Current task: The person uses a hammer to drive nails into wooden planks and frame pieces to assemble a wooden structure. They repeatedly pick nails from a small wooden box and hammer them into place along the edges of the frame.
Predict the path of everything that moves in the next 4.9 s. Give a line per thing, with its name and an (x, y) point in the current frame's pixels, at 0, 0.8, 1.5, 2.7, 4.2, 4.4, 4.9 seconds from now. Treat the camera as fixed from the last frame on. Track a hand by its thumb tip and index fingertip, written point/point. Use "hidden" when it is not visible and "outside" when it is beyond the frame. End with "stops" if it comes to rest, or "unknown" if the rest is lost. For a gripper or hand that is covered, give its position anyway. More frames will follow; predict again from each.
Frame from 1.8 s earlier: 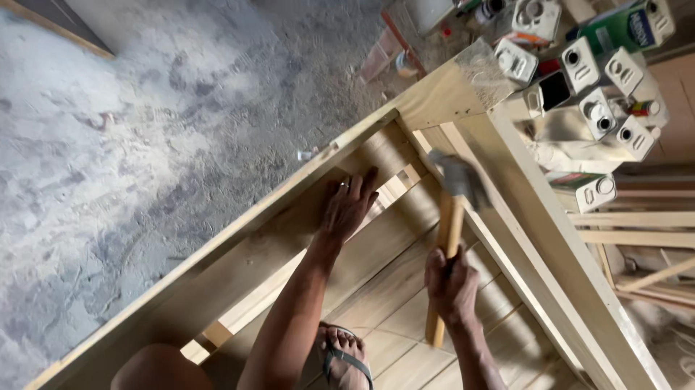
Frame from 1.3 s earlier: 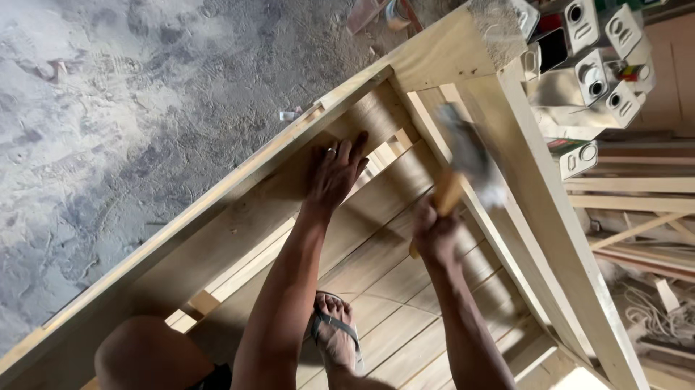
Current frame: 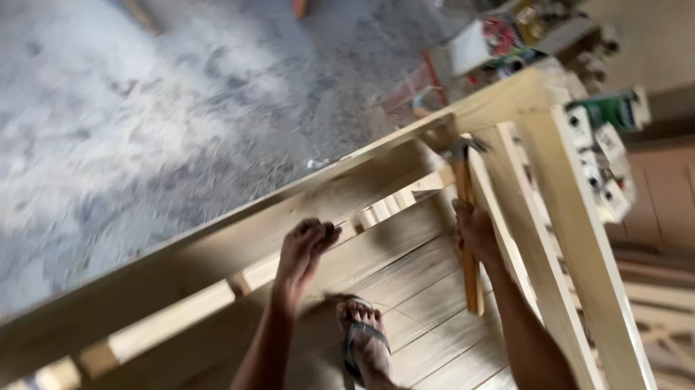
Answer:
claw hammer with wooden handle: (465, 197) (406, 238) (384, 232) (410, 217) (307, 255) (281, 245) (269, 254)
left hand: (316, 229)/(320, 225) (344, 199)/(346, 193) (349, 195)/(347, 190) (202, 279)/(209, 271) (178, 255)/(180, 251) (148, 259)/(142, 258) (145, 253)/(119, 245)
right hand: (453, 211)/(455, 228) (401, 267)/(407, 275) (393, 261)/(403, 266) (392, 235)/(400, 243) (300, 288)/(316, 282) (300, 267)/(316, 264) (283, 271)/(298, 267)

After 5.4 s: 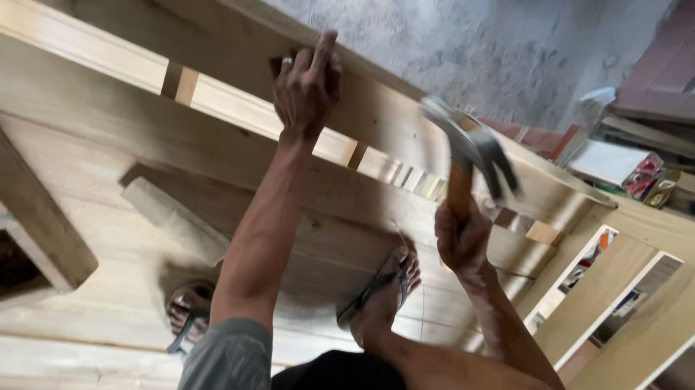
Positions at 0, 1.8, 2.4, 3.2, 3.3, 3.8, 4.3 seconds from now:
claw hammer with wooden handle: (460, 186) hidden (284, 126) (283, 149) (233, 99) (256, 72) (231, 11)
left hand: (338, 52)/(337, 20) (34, 74)/(34, 59) (194, 39)/(198, 32) outside outside outside (11, 136)/outside

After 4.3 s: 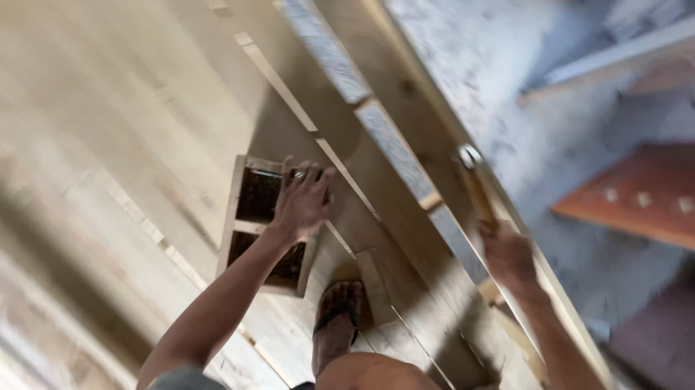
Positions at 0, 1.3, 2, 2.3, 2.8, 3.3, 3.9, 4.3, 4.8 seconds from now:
claw hammer with wooden handle: (480, 199) (457, 85) (437, 118) (459, 114) (424, 73) outside outside outside outside
two-compartment wooden nail box: (266, 230) (113, 190) (111, 208) stops
left hand: (330, 197)/(330, 164) (90, 217)/(99, 217) (137, 65)/(147, 74) outside outside outside outside outside outside
right hand: (481, 227)/(492, 237) (441, 114)/(449, 115) (426, 138)/(433, 138) (449, 138)/(459, 129) (413, 102)/(422, 113) outside outside outside/(284, 7) outside

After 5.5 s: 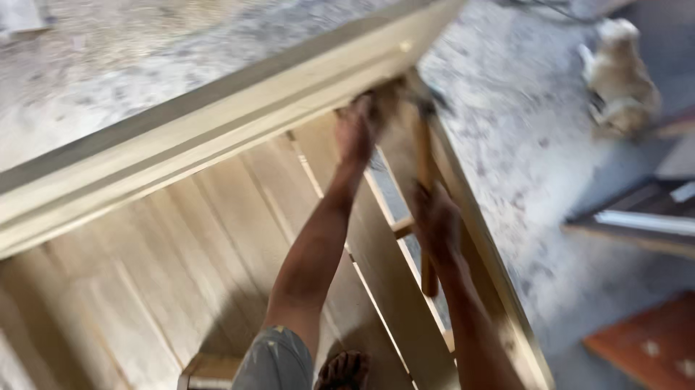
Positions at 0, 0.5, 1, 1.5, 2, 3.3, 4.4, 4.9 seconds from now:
claw hammer with wooden handle: (425, 163) (460, 330) (452, 311) (447, 277) (482, 305) (424, 349) (411, 351) (412, 348)
left hand: (372, 110)/(374, 88) (394, 218)/(398, 211) (433, 219)/(433, 211) (428, 220)/(428, 217) (400, 219)/(437, 177) (288, 319)/(282, 309) unknown
right hand: (415, 193)/(420, 197) (445, 343)/(447, 348) (439, 325)/(437, 338) (437, 296)/(441, 306) (466, 322)/(469, 330) (426, 380)/(433, 377) (416, 379)/(428, 376) (419, 379)/(429, 376)

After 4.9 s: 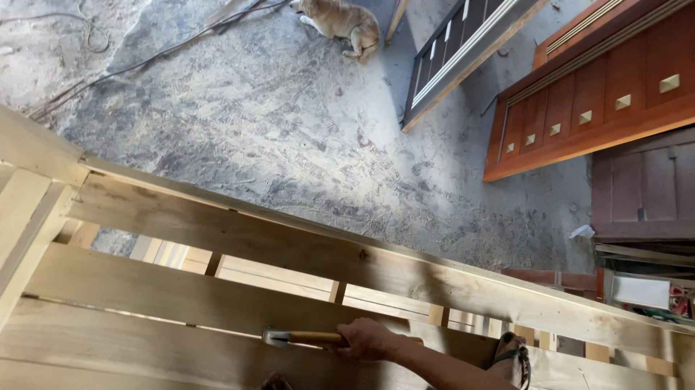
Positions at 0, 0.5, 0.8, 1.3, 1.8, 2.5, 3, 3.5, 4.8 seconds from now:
claw hammer with wooden handle: (313, 338) (322, 345) (374, 338) (390, 322) (383, 336) (402, 323) (421, 343) (375, 320) (365, 381)
long pale wooden plank: (320, 320) (320, 320) (320, 320) (320, 320) (320, 320) (320, 320) (320, 320) (320, 320) (355, 340)
right hand: (334, 353)/(345, 341) (342, 362)/(350, 350) (371, 355)/(380, 354) (376, 342)/(379, 354) (368, 346)/(376, 358) (391, 345)/(396, 360) (384, 338)/(383, 346) (368, 333)/(378, 340) (424, 345)/(437, 338)

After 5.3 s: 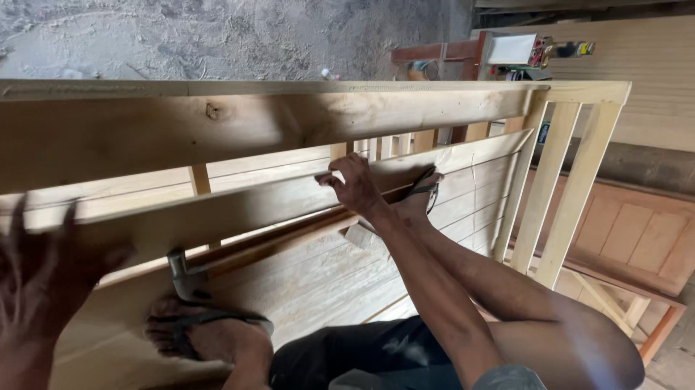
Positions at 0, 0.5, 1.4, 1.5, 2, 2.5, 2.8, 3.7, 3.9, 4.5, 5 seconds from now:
claw hammer with wooden handle: (252, 249) (252, 249) (252, 249) (252, 249) (243, 236) (183, 198) (145, 201) (133, 164) (130, 177) (139, 195) outside
long pale wooden plank: (233, 213) (250, 206) (173, 209) (163, 217) outside stops
left hand: (103, 255)/(60, 218) (112, 272)/(90, 241) (72, 264)/(44, 208) (77, 262)/(43, 207) (80, 343)/(60, 327) outside outside/(156, 389) outside/(217, 389) outside outside outside
right hand: (315, 176)/(324, 165) (329, 187)/(338, 178) (308, 197)/(331, 159) (301, 219)/(313, 190) (289, 245)/(281, 217) (219, 204)/(235, 189) (180, 206)/(196, 191) (170, 169)/(185, 165) (162, 180)/(176, 174) (163, 203)/(179, 192) outside

